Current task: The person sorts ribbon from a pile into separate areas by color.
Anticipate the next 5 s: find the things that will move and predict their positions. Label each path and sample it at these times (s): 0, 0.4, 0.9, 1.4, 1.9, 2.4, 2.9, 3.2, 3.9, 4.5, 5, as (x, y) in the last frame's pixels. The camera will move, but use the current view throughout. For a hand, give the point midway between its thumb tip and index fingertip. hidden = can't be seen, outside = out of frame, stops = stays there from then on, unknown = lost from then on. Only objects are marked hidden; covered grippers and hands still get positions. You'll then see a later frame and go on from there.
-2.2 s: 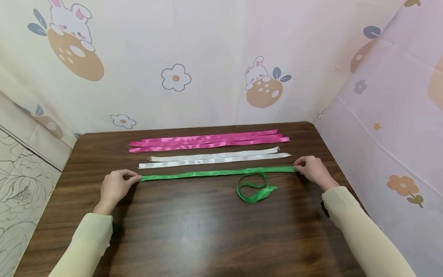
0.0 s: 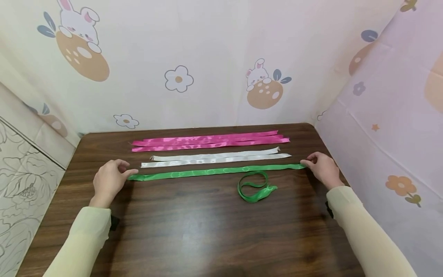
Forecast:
green satin ribbon: (256, 197) (256, 197) (256, 197) (256, 197) (256, 197) (256, 197) (256, 196) (254, 196) (253, 184) (259, 186) (245, 169)
left hand: (138, 170) (155, 165) (179, 170) (209, 174) (229, 177) (242, 179) (250, 180) (246, 182) (241, 178) (224, 174) (202, 171)
right hand: (313, 161) (310, 158) (297, 163) (285, 168) (278, 171) (274, 175) (271, 178) (273, 180) (281, 174) (290, 170) (295, 167)

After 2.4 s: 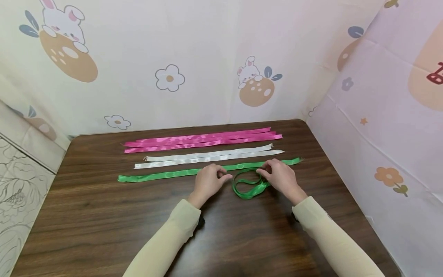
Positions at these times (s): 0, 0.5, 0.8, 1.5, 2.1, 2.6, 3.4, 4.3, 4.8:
green satin ribbon: (251, 193) (250, 193) (249, 193) (247, 181) (253, 182) (239, 166) (221, 169) (215, 173) (215, 176)
left hand: (236, 176) (244, 178) (240, 180) (235, 176) (218, 172) (196, 170) (162, 172) (149, 178) (147, 181)
right hand: (267, 171) (265, 174) (267, 177) (274, 171) (283, 166) (287, 163) (292, 162) (291, 164) (289, 166)

